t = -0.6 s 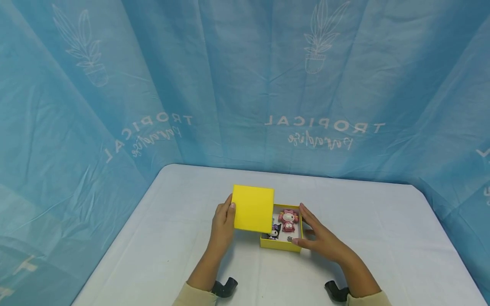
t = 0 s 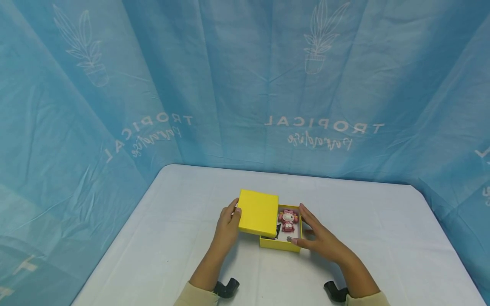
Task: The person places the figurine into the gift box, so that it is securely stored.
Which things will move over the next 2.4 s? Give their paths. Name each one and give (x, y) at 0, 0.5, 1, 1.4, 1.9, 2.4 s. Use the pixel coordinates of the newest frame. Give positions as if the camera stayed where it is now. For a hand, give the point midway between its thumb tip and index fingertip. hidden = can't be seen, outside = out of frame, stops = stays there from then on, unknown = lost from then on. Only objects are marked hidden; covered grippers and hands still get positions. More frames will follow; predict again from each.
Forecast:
yellow square gift box lid: (258, 212) (262, 214) (269, 217) (276, 219) (280, 220) (281, 220)
left hand: (231, 202) (238, 208) (244, 210) (250, 213) (254, 215) (256, 217)

